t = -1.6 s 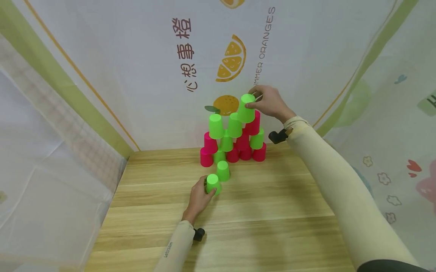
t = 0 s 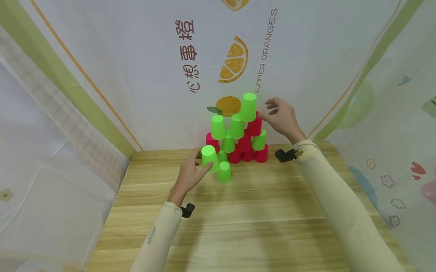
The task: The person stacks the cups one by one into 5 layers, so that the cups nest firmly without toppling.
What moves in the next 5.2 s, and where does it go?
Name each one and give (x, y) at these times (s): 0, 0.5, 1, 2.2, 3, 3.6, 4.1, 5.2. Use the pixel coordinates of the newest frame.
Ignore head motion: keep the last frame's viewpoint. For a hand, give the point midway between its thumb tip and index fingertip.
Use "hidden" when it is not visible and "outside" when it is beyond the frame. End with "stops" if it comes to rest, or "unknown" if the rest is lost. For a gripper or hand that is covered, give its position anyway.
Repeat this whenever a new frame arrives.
green plastic cup: (210, 159) (212, 134) (218, 116) (228, 109) stops
left hand: (205, 156) (208, 131) (213, 113) (223, 105) (221, 104) (206, 121) (207, 179) (206, 190)
right hand: (260, 109) (245, 150) (237, 162) (237, 169) (237, 170) (230, 167) (221, 164) (220, 166)

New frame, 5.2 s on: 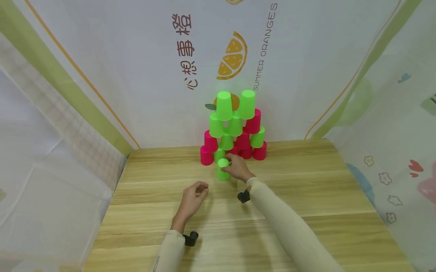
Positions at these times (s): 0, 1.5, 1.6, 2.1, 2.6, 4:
green plastic cup: (223, 169) (231, 142) (232, 139) (233, 122) (236, 102) (237, 82)
left hand: (205, 188) (207, 195) (207, 195) (207, 195) (207, 197) (208, 199)
right hand: (219, 164) (227, 137) (227, 134) (230, 115) (234, 93) (234, 69)

